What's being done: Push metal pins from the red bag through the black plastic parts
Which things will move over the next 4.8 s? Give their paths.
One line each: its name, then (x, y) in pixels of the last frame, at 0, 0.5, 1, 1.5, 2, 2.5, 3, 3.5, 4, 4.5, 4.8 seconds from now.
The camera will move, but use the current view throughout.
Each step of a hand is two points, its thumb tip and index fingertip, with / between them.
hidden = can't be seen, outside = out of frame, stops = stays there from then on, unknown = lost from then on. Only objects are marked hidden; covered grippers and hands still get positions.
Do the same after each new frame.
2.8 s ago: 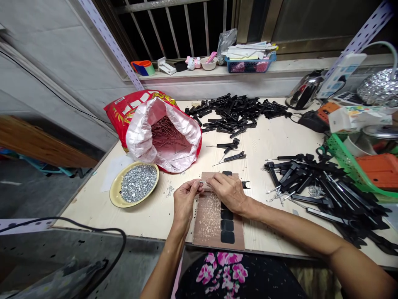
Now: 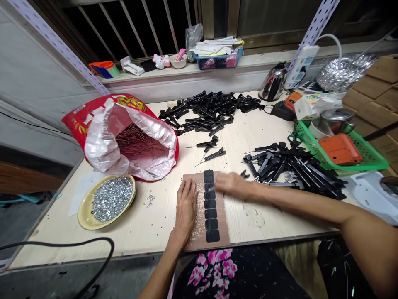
black plastic part with metal pin: (231, 180) (229, 168) (230, 188) (233, 186) hidden hidden hidden hidden hidden hidden hidden
black plastic part with metal pin: (214, 155) (214, 155) (214, 155) (214, 155) (214, 155) (213, 157) (213, 154) (197, 187) (207, 185) (210, 187) (212, 189)
left hand: (197, 192)/(196, 181) (197, 192)/(196, 180) (198, 191)/(197, 180) (195, 192)/(195, 181) (194, 194)/(196, 182) (143, 212)/(143, 204) (140, 212)/(144, 208) (159, 199)/(163, 196) (173, 192)/(174, 190) (178, 191)/(180, 190) (181, 191)/(183, 189)
right hand: (217, 189)/(219, 193) (217, 183)/(220, 188) (217, 194)/(219, 198) (222, 190)/(224, 192) (220, 161)/(222, 161) (203, 162)/(202, 163) (207, 160)/(201, 157) (183, 192)/(178, 193) (187, 190)/(186, 190) (191, 191)/(193, 190) (193, 190)/(195, 191)

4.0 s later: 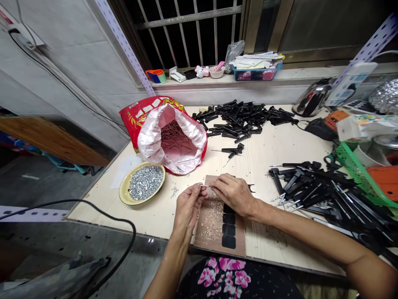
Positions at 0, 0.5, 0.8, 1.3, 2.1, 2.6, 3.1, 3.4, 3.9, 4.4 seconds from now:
black plastic part with metal pin: (233, 188) (235, 191) (236, 193) (244, 196) (257, 186) (255, 188) (249, 190) (250, 190) (246, 195) (246, 195)
left hand: (202, 186)/(202, 186) (206, 187)/(206, 186) (209, 187)/(209, 187) (219, 189)/(220, 191) (220, 195)/(221, 183) (222, 190)/(224, 189) (224, 183)/(222, 184) (224, 185)/(221, 184) stops
right hand: (214, 188)/(212, 187) (217, 189)/(218, 190) (219, 189)/(220, 191) (228, 194)/(226, 193) (241, 185)/(241, 187) (242, 185)/(239, 185) (232, 187)/(229, 186) (233, 188)/(230, 188) stops

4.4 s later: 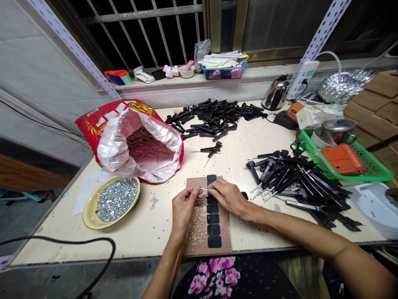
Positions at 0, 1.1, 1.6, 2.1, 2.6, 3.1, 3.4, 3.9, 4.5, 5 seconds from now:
black plastic part with metal pin: (226, 194) (236, 185) (236, 187) (228, 194) (221, 193) (225, 194) (223, 192) (221, 186) (219, 190) (220, 190)
left hand: (200, 189)/(200, 188) (204, 192)/(203, 185) (206, 201)/(209, 197) (199, 194)/(199, 195) (193, 193)/(192, 192) (196, 193)/(196, 189) (197, 192)/(196, 189) (193, 190)/(191, 187) stops
right hand: (210, 191)/(208, 191) (220, 185)/(219, 186) (223, 187)/(220, 188) (214, 195)/(207, 193) (206, 194)/(200, 192) (206, 193)/(205, 192) (205, 192)/(204, 193) (206, 189)/(204, 190) (202, 192)/(201, 190) (204, 189)/(204, 188)

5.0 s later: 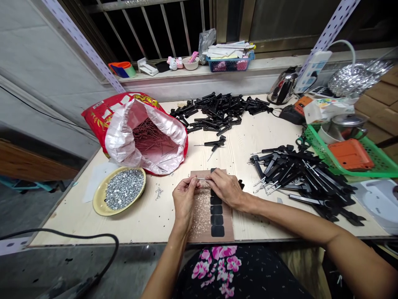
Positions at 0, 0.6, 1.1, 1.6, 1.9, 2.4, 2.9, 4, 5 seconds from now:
black plastic part with metal pin: (224, 182) (224, 184) (228, 182) (226, 183) (226, 184) (228, 193) (224, 191) (216, 185) (220, 183)
left hand: (197, 180)/(196, 177) (199, 178)/(199, 179) (202, 178)/(202, 178) (201, 178)/(202, 178) (202, 178)/(202, 179) (184, 192)/(184, 191) (158, 203)/(162, 197) (186, 184)/(188, 184) (191, 186)/(191, 184)
right hand: (208, 181)/(207, 180) (209, 181)/(211, 187) (213, 181)/(209, 180) (211, 179)/(211, 183) (211, 181)/(212, 182) (211, 189)/(214, 193) (212, 192)/(211, 195) (197, 186)/(195, 185) (201, 184)/(201, 185)

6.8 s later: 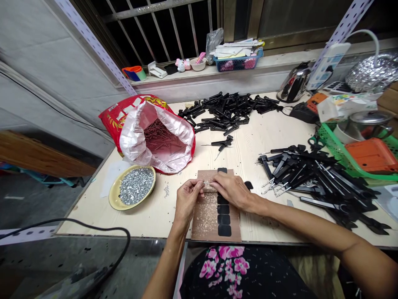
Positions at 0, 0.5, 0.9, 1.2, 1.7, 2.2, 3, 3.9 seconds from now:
black plastic part with metal pin: (231, 184) (230, 186) (229, 186) (241, 183) (247, 181) (246, 172) (244, 187) (286, 166)
left hand: (204, 182)/(203, 183) (204, 182)/(204, 183) (204, 182)/(204, 183) (208, 184)/(209, 179) (211, 190)/(213, 181) (209, 189)/(210, 180) (210, 188)/(211, 179) (207, 190)/(208, 181)
right hand: (212, 183)/(214, 186) (213, 185)/(212, 184) (212, 186)/(208, 184) (225, 183)/(221, 182) (232, 181)/(232, 183) (233, 184)/(233, 190) (230, 190)/(232, 194) (269, 166)/(269, 166)

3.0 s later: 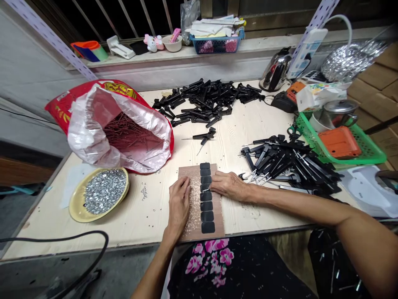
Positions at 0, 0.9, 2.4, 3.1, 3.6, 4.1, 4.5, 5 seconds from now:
black plastic part with metal pin: (226, 183) (267, 159) hidden hidden hidden hidden hidden hidden
black plastic part with metal pin: (200, 136) (200, 136) (210, 146) (197, 176) (201, 180) (196, 177) (189, 176) (192, 176)
left hand: (191, 188)/(192, 178) (188, 189)/(190, 179) (158, 190)/(162, 188) unknown
right hand: (212, 187)/(215, 190) (251, 159)/(251, 160) (200, 150)/(197, 151) (184, 179)/(181, 177) (186, 182)/(183, 176) (182, 181)/(177, 179) (176, 183)/(168, 181) (177, 180)/(174, 177)

